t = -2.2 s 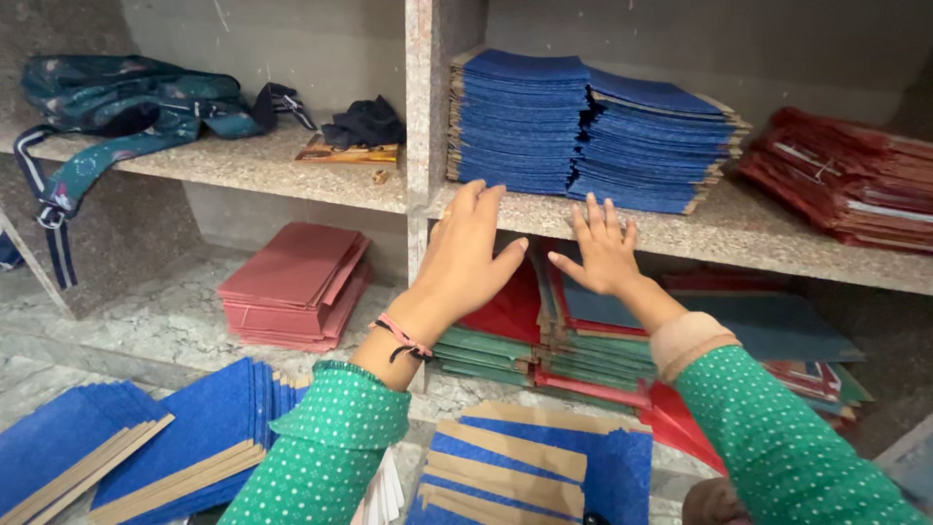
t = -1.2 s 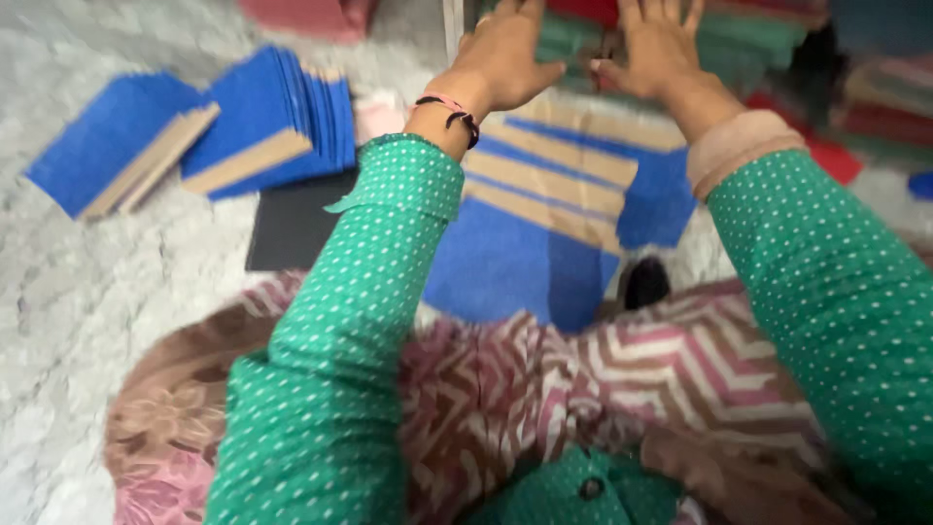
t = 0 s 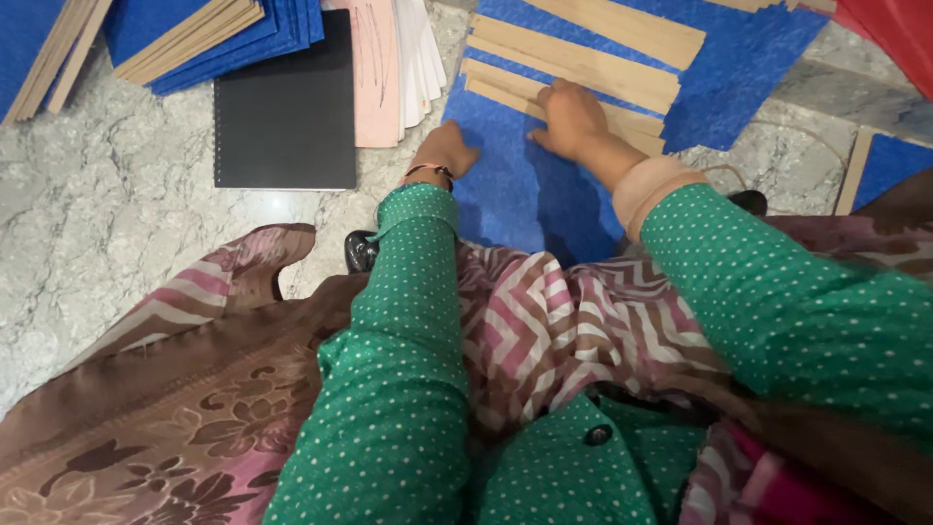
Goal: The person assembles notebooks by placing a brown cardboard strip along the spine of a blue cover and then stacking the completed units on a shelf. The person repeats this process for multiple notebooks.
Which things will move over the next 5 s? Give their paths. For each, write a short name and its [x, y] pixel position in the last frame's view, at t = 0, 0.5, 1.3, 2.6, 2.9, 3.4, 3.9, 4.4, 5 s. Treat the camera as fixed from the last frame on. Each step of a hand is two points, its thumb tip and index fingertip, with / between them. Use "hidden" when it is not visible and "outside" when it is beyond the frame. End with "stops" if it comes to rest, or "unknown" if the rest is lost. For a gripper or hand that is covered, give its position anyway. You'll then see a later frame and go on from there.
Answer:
blue notebook cover with brown spine: [536, 182] [525, 210] [533, 222] [522, 214] [524, 216] [535, 167] [539, 1] [547, 38] hidden
left hand: [474, 151]/[452, 134] [469, 145]/[450, 133] [486, 151]/[473, 147] [440, 140]/[433, 139] [446, 138]/[440, 141] [455, 60]/[446, 61] outside outside outside
right hand: [531, 138]/[542, 106] [509, 156]/[515, 133] [543, 142]/[548, 130] [519, 160]/[520, 160] [507, 167]/[518, 163] [516, 81]/[529, 82] outside outside unknown

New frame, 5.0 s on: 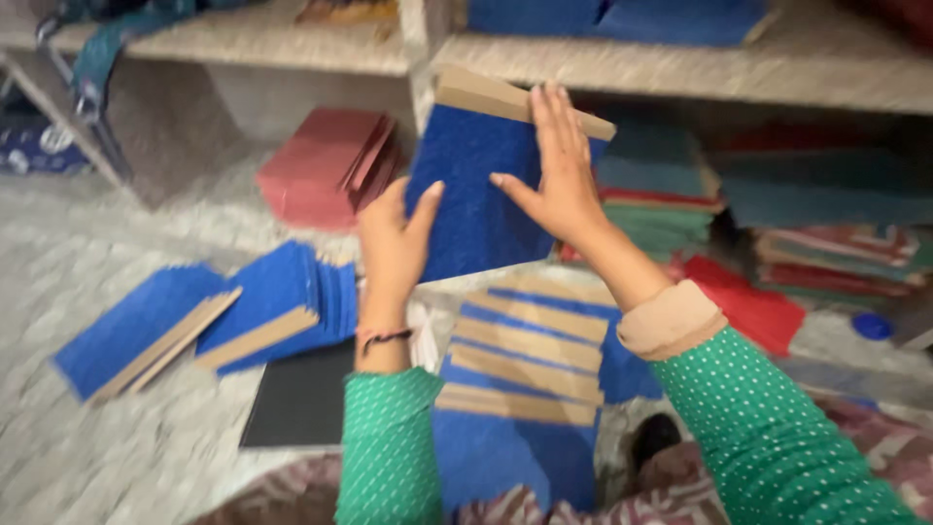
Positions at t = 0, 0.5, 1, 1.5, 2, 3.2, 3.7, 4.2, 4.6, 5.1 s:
blue notebook cover with brown spine: [496, 182] outside outside outside outside stops
blue notebook cover with brown spine: [513, 455] [513, 455] [513, 455] [513, 455] [513, 455] [513, 455] [513, 455] [513, 455] [513, 455] [521, 436]
left hand: [440, 188]/[427, 184] outside [418, 27]/[422, 6] [465, 40]/[461, 6] [479, 39]/[472, 3] [488, 183]/[487, 140] [448, 306]/[463, 281] [431, 400]/[433, 384] [452, 404]/[451, 382] [465, 385]/[468, 375]
right hand: [498, 178]/[542, 91] outside outside outside outside [506, 246]/[488, 187] [530, 349]/[486, 305] [545, 370]/[503, 339] [545, 378]/[504, 349] [551, 373]/[513, 350]

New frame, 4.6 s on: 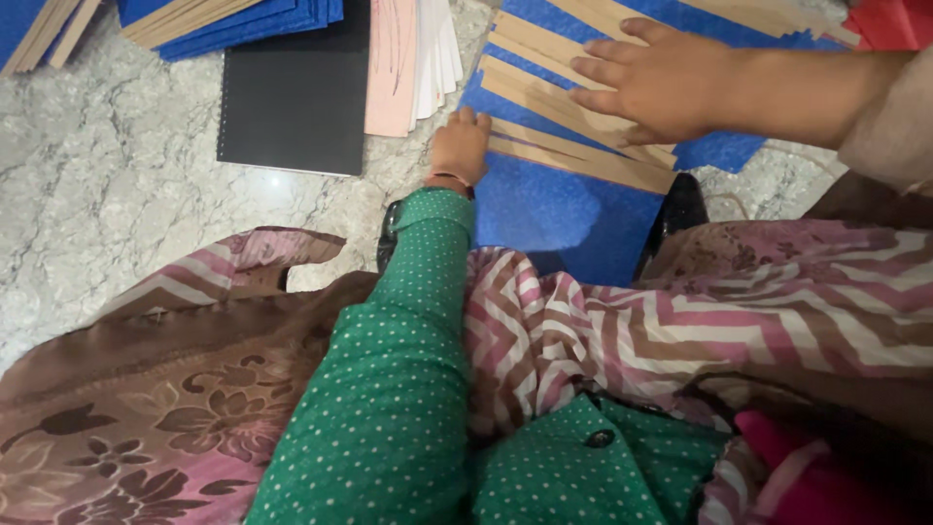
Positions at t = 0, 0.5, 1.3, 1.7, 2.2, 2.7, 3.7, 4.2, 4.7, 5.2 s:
blue notebook cover with brown spine: [561, 207] [565, 206] [582, 194] [654, 46] hidden hidden hidden hidden hidden hidden
left hand: [481, 152]/[481, 123] [500, 130]/[506, 119] [530, 102]/[531, 95] outside unknown
right hand: [627, 145]/[577, 94] [636, 138]/[587, 96] [640, 120]/[602, 65] outside unknown

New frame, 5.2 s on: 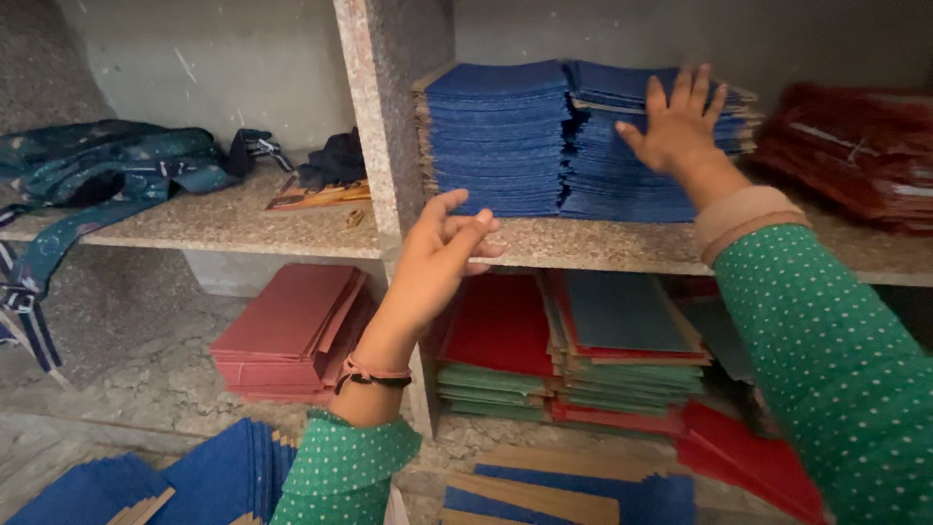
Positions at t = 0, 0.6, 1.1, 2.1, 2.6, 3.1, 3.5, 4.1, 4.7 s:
left hand: [482, 218]/[468, 194] [499, 247]/[470, 216] [492, 328]/[452, 290] outside/[438, 496] outside outside outside outside outside
right hand: [620, 127]/[657, 76] [597, 163]/[639, 95] [520, 361]/[512, 301] [575, 499]/[535, 455] outside/[525, 485] outside/[535, 501] outside/[539, 515] outside/[544, 515] outside/[547, 518]

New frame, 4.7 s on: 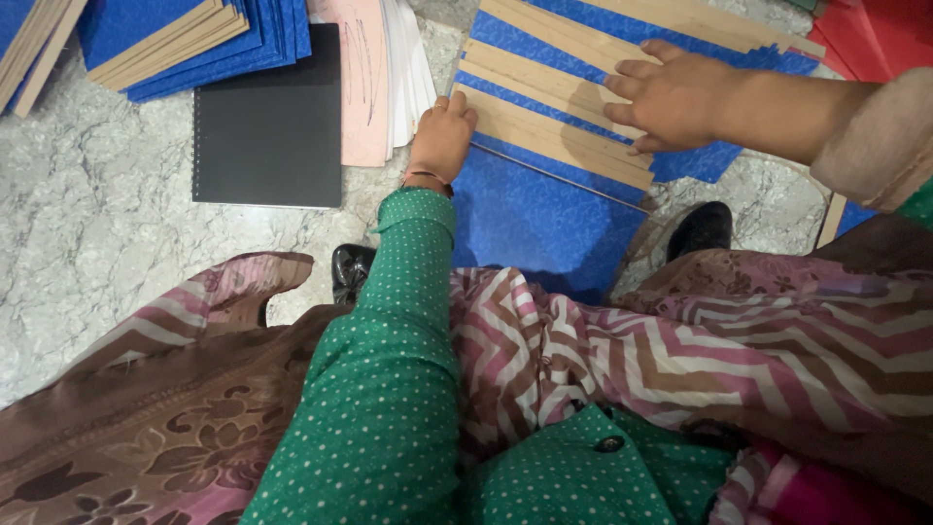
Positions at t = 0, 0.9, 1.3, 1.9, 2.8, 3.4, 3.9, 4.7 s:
blue notebook cover with brown spine: [539, 216] [546, 232] [549, 233] [578, 177] [583, 60] [635, 83] outside hidden
left hand: [461, 135]/[467, 122] [466, 171]/[465, 141] [475, 160]/[466, 138] [620, 32]/[617, 4] outside outside outside unknown
right hand: [640, 151]/[608, 108] [639, 155]/[607, 115] [636, 147]/[605, 109] [614, 117]/[650, 92] [621, 39]/[637, 6] [648, 65]/[645, 41] outside unknown

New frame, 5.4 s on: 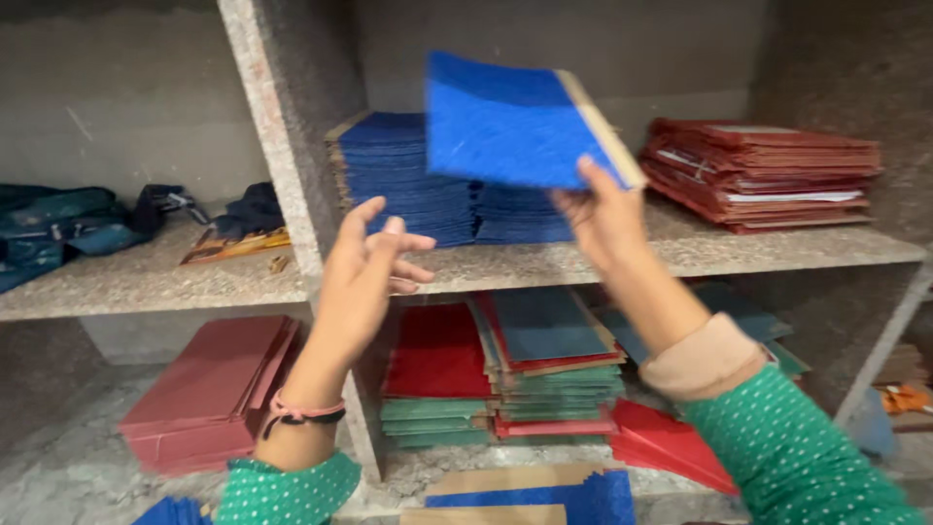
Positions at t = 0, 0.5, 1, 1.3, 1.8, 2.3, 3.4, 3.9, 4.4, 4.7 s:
blue notebook cover with brown spine: [522, 128] [546, 129] [546, 129] [546, 129] hidden hidden hidden hidden hidden hidden
left hand: [390, 222]/[383, 198] [402, 229]/[398, 207] [404, 235]/[398, 214] [410, 239]/[403, 216] [421, 296]/[397, 267] outside/[389, 507] outside outside outside [443, 496]/[444, 506]
right hand: [586, 162]/[585, 145] [586, 154]/[646, 136] [519, 178]/[539, 130] [526, 192]/[544, 128] [498, 268]/[509, 204] outside/[452, 522] outside outside outside outside/[499, 497]

